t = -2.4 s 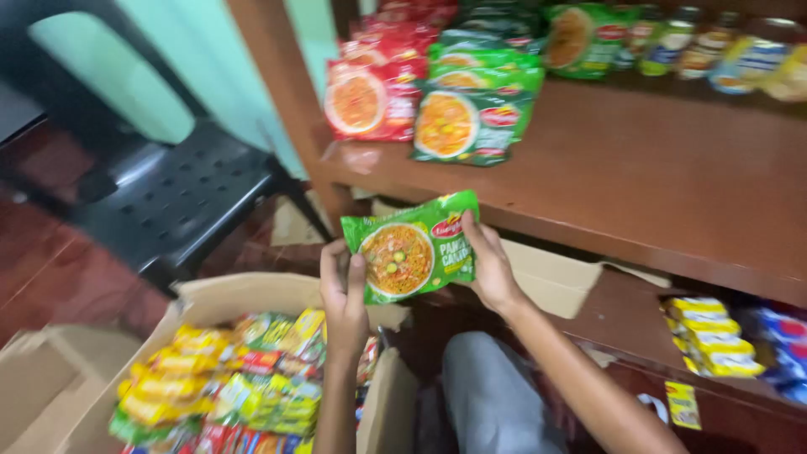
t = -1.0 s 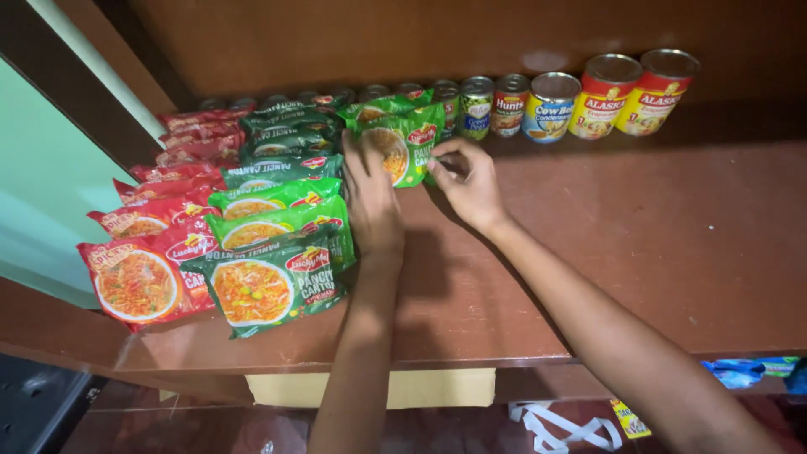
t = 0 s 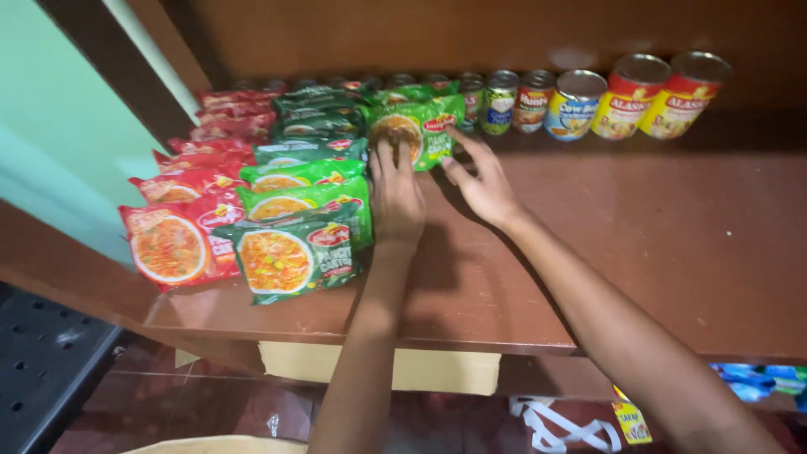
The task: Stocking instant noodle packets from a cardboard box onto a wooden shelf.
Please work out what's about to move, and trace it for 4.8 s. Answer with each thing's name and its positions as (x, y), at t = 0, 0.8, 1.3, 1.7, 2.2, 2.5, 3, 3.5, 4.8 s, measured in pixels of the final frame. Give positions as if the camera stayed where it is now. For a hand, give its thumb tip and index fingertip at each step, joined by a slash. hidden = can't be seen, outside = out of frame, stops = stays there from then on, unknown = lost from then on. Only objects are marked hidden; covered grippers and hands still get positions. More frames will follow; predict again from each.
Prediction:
left hand: (408, 173)/(401, 137) (412, 265)/(414, 224) outside outside outside outside outside outside (301, 308)/(267, 296)
right hand: (447, 162)/(449, 127) (466, 155)/(465, 137) (261, 348)/(277, 344) outside outside outside outside outside (418, 238)/(385, 234)

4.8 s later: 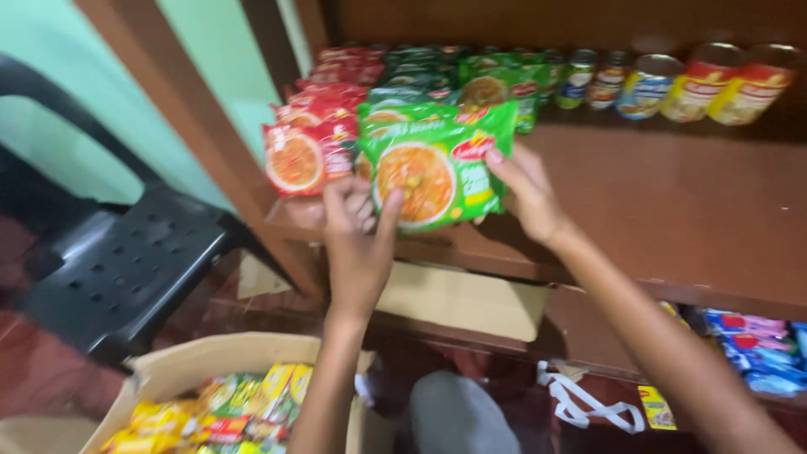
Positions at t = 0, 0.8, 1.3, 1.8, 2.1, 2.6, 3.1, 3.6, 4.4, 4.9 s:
left hand: (397, 196)/(370, 185) (509, 156)/(497, 129) (510, 162)/(500, 127) (510, 162)/(506, 128) (515, 171)/(513, 135) (456, 260)/(450, 227) (183, 452)/(168, 424) outside outside outside
right hand: (498, 150)/(468, 150) (533, 114)/(526, 110) (527, 133)/(532, 127) (548, 121)/(556, 117) (544, 118)/(553, 119) (549, 135)/(549, 136) (306, 329)/(303, 328) outside outside outside

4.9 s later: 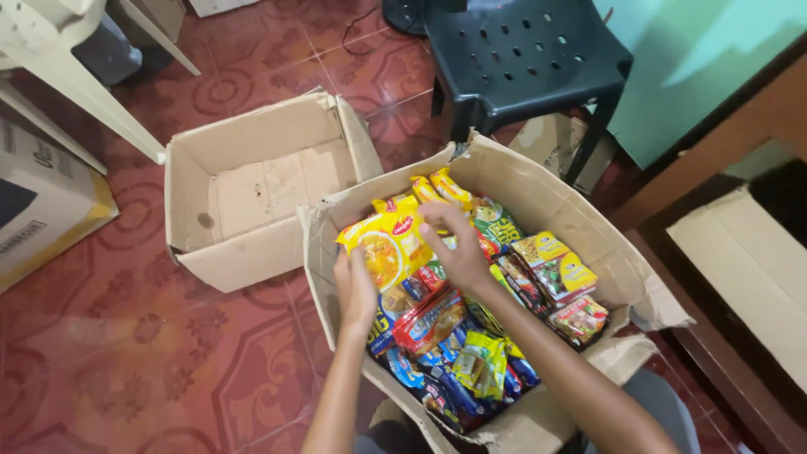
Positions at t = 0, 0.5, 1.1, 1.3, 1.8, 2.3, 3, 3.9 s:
left hand: (358, 247)/(370, 239) (369, 253)/(395, 246) (404, 242)/(421, 261) (445, 238)/(464, 249) (726, 207)/(721, 198) outside outside outside
right hand: (423, 226)/(422, 214) (476, 221)/(446, 234) (523, 206)/(479, 215) (566, 206)/(522, 214) outside outside outside outside

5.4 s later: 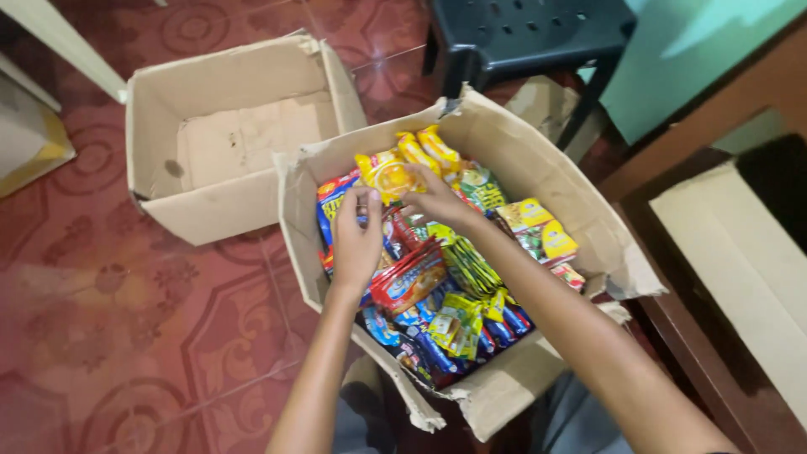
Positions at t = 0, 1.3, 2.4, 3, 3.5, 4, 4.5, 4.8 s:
left hand: (376, 193)/(376, 197) (367, 206)/(367, 205) (365, 201)/(389, 211) (541, 167)/(542, 193) outside outside outside outside
right hand: (402, 194)/(404, 169) (451, 152)/(415, 162) (470, 173)/(447, 178) (708, 169)/(680, 164) outside outside outside outside

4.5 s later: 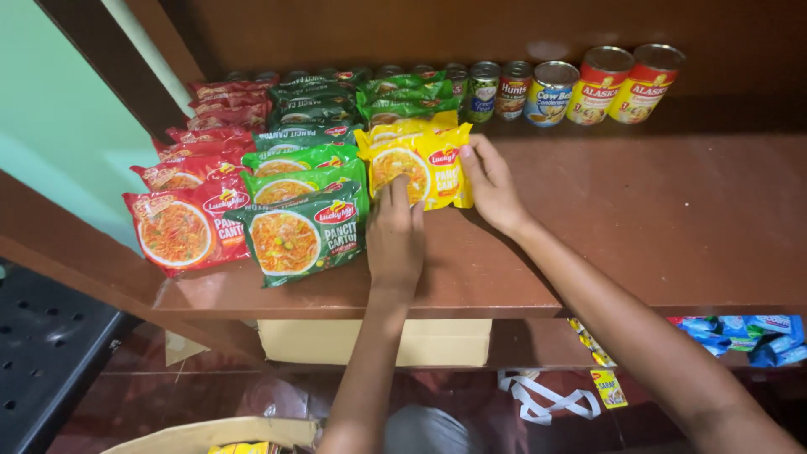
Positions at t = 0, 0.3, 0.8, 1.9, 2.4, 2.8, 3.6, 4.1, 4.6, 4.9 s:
left hand: (421, 204)/(405, 179) (417, 201)/(402, 179) (418, 205)/(399, 184) outside outside outside outside outside outside outside
right hand: (463, 150)/(452, 151) (445, 170)/(456, 146) (478, 148)/(488, 130) outside outside outside outside outside outside outside

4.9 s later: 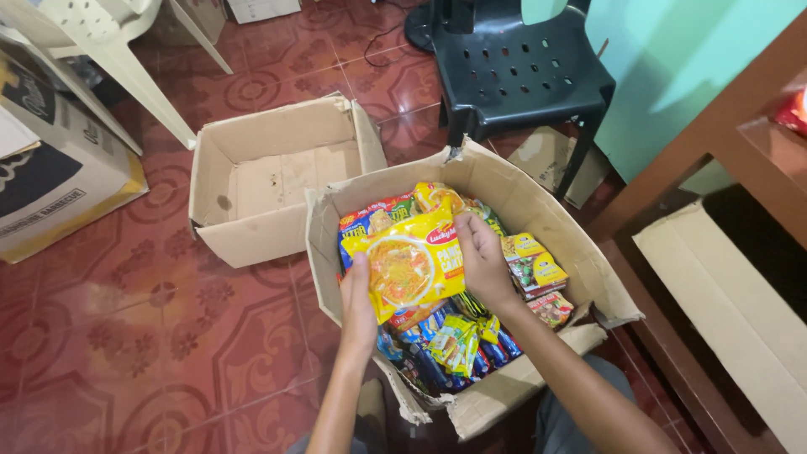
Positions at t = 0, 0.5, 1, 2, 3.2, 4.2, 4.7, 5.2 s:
left hand: (357, 257)/(390, 255) (432, 227)/(463, 231) (659, 198)/(686, 216) outside (579, 263)/(582, 243) (350, 228)/(350, 215) (426, 256)/(413, 227) (422, 262)/(415, 235)
right hand: (459, 221)/(446, 233) (570, 210)/(552, 223) outside outside outside (422, 213)/(422, 197) (426, 234)/(436, 226) (465, 247)/(460, 252)

